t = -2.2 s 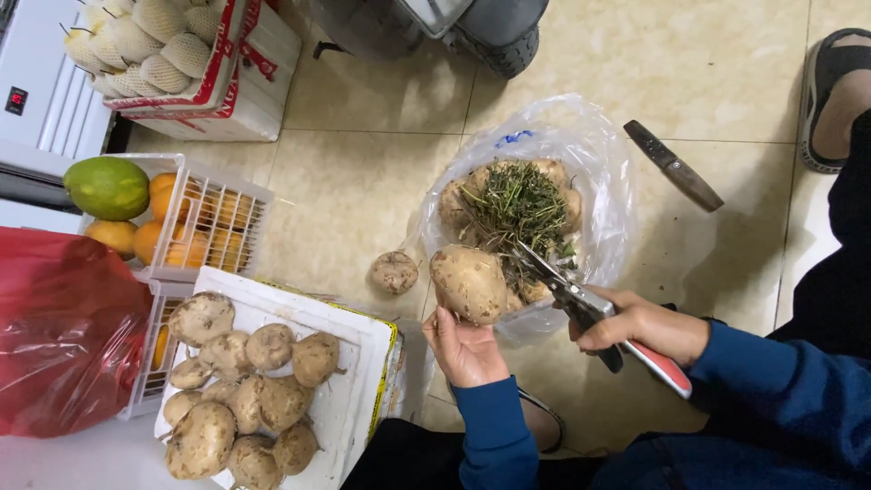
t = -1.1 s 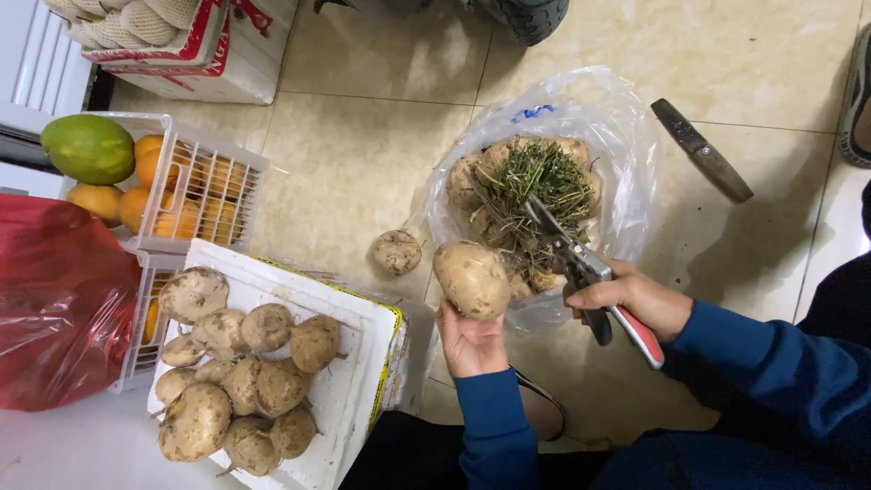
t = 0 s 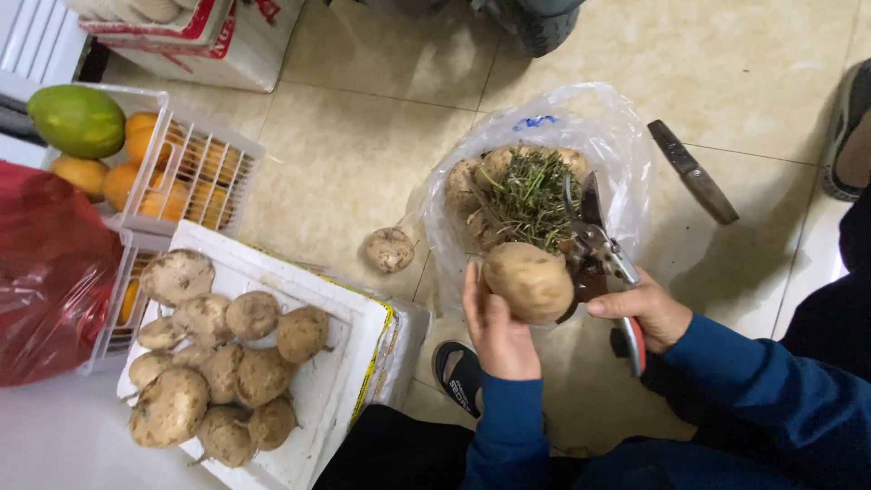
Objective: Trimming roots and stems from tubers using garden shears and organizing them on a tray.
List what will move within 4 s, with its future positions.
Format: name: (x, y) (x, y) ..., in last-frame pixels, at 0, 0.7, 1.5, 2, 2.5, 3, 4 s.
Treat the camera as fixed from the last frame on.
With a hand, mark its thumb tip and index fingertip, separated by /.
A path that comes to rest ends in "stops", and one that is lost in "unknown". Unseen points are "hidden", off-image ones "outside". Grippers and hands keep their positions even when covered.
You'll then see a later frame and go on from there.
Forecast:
red-handled garden shears: (603, 256) (631, 227) (626, 214) (641, 233) (674, 235) (698, 238) (657, 308)
large round tuber: (527, 282) (455, 313) (328, 383) (271, 355) (228, 311) (222, 322) (222, 322)
left hand: (499, 290)/(471, 262) (430, 305)/(458, 273) (312, 364)/(312, 368) (250, 349)/(250, 340) (209, 298)/(184, 324) (286, 234)/(260, 217) (531, 302)/(533, 305)
right hand: (585, 310)/(571, 251) (630, 281)/(596, 229) (626, 254)/(602, 218) (640, 245)/(625, 211) (666, 273)/(645, 248) (693, 278)/(666, 241) (636, 338)/(644, 292)

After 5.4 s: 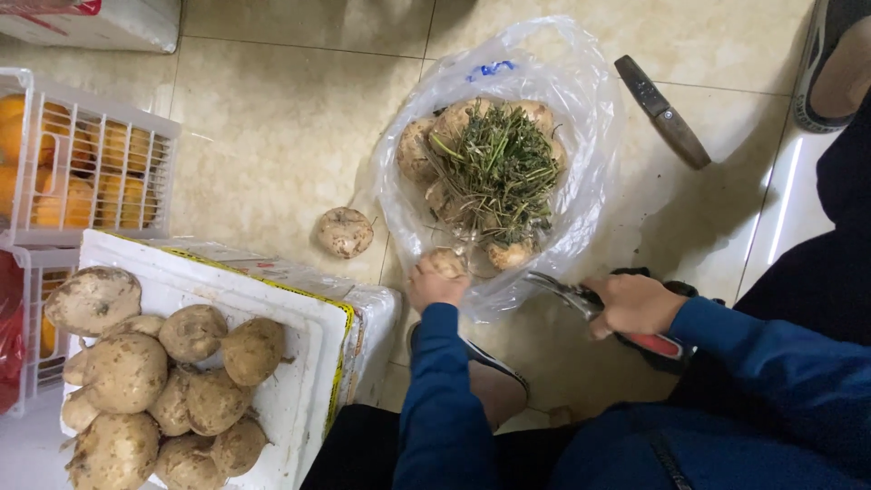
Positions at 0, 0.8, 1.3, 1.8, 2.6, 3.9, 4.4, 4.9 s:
red-handled garden shears: (588, 302) (524, 282) (505, 278) (519, 260) (548, 281) (501, 282) (514, 286) (511, 276)
small tan tuber: (444, 264) (435, 269) (436, 270) (429, 260) (405, 237) (413, 235) (380, 271) (316, 289)
left hand: (462, 279)/(429, 260) (456, 281)/(422, 261) (459, 278)/(425, 263) (414, 248)/(417, 242) (368, 242)/(396, 229) (397, 251)/(385, 234) (346, 285)/(400, 245) (270, 298)/(283, 280)
right hand: (589, 340)/(587, 286) (510, 305)/(508, 278) (493, 299)/(490, 273) (509, 278)/(511, 264) (549, 326)/(526, 271) (496, 315)/(495, 294) (503, 313)/(504, 302) (516, 298)/(508, 294)

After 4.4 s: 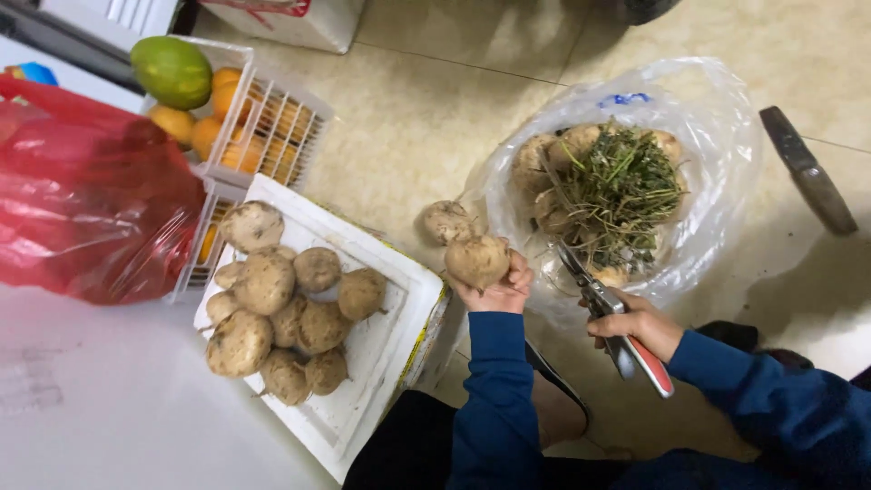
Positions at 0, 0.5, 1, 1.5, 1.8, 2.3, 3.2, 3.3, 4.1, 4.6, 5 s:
red-handled garden shears: (603, 302) (601, 294) (608, 293) (645, 274) (670, 298) (663, 308) (621, 287) (618, 287) (607, 281) (602, 283) (593, 282)
small tan tuber: (478, 260) (413, 269) (356, 350) (342, 351) stops
medium tan tuber: (610, 276) (610, 276) (610, 276) (610, 276) (610, 276) (571, 256) (557, 282) (555, 284) (552, 281) (528, 257) (529, 249)
left hand: (444, 268)/(498, 242) (380, 265)/(392, 253) (379, 339)/(342, 330) (513, 278)/(500, 264) (577, 265)/(551, 252) (594, 271)/(555, 261) (561, 270)/(531, 272) (560, 271)/(533, 273) (563, 270)/(532, 270) (538, 275)/(504, 243) (532, 263)/(501, 242)
right hand: (587, 326)/(589, 316) (602, 317)/(593, 313) (613, 318)/(603, 310) (631, 308)/(632, 273) (658, 335)/(669, 286) (649, 344)/(658, 298) (614, 328)/(612, 289) (614, 323)/(609, 295) (611, 306)/(603, 279) (604, 310)/(597, 286) (592, 312)/(591, 302)

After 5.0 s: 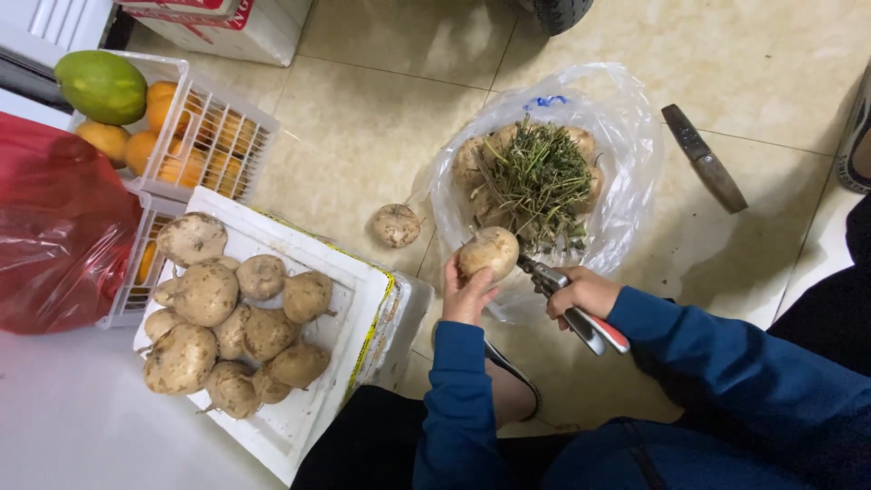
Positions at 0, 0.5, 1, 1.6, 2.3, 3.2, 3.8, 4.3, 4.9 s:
red-handled garden shears: (551, 283) (563, 268) (551, 304) (537, 290) (552, 279) (597, 251) (593, 279) (580, 284) (578, 309)
medium tan tuber: (489, 253) (468, 252) (451, 249) (452, 251) (451, 250) (290, 412) stops
left hand: (493, 267)/(463, 249) (448, 266)/(457, 247) (433, 268)/(448, 250) (440, 271)/(448, 254) (441, 270)/(447, 257) (292, 419)/(279, 436) (247, 422)/(196, 461) (439, 222)/(424, 204) (504, 213)/(478, 196)
right hand: (552, 313)/(550, 303) (557, 307)/(553, 292) (555, 343)/(533, 333) (532, 323)/(520, 318) (544, 309)/(545, 299) (605, 273)/(585, 261) (596, 301)/(574, 283) (577, 322)/(569, 297) (585, 335)/(567, 307)

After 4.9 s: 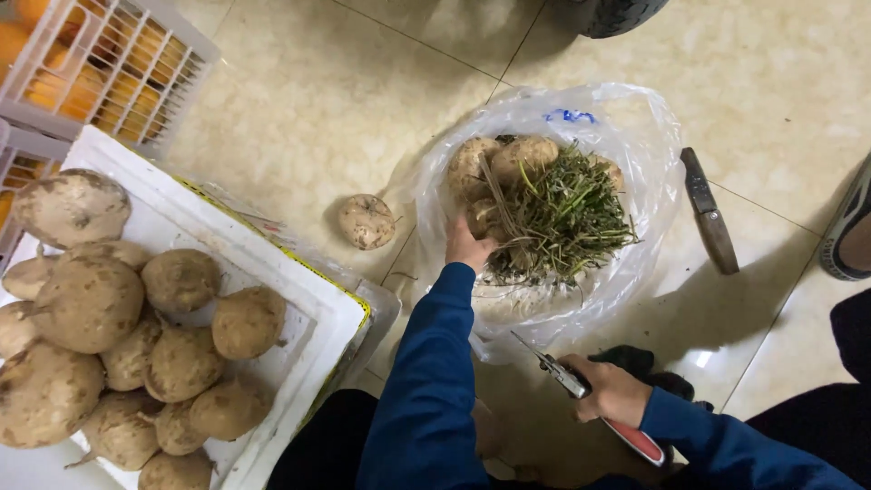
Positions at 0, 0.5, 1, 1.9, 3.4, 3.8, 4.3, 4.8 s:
red-handled garden shears: (572, 381) (568, 375) (554, 337) (518, 294) (520, 265) (519, 269) (533, 289) (587, 311)
dirt-speckled pointed tuber: (485, 220) (481, 219) (467, 235) (472, 239) (471, 240) (469, 239) (471, 244) (523, 291)
left hand: (491, 242)/(462, 213) (501, 241)/(470, 202) (487, 255)/(457, 206) (477, 245)/(456, 208) (477, 239)/(464, 208) (478, 241)/(464, 206) (488, 258)/(449, 208) (485, 270)/(485, 247)
right hand: (581, 417)/(557, 372) (578, 410)/(552, 370) (544, 377)/(534, 338) (498, 304)/(500, 297) (500, 277)/(501, 276) (503, 281)/(504, 278) (520, 313)/(520, 309) (577, 346)/(567, 331)

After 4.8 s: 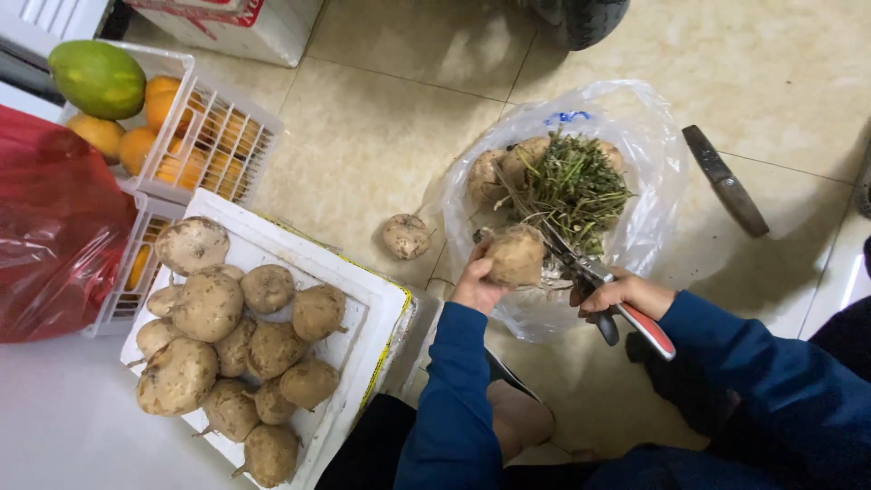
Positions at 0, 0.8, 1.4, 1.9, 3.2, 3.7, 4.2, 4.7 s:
red-handled garden shears: (588, 276) (615, 312) (611, 318) (637, 303) (594, 306) (593, 305) (588, 308) (598, 293)
dirt-speckled pointed tuber: (513, 256) (508, 287) (524, 292) (517, 291) (474, 260) (488, 261) (456, 262) (418, 274)
left hand: (493, 253)/(494, 236) (485, 320)/(487, 254) (516, 332)/(504, 254) (522, 328)/(474, 234) (436, 266)/(465, 257) (450, 264)/(465, 257) (473, 274)/(396, 254) (454, 293)/(369, 272)
right hand: (581, 307)/(575, 299) (626, 362)/(617, 286) (613, 353)/(611, 290) (628, 345)/(624, 266) (591, 350)/(569, 290) (586, 345)/(571, 299) (581, 347)/(574, 317) (598, 323)/(585, 312)

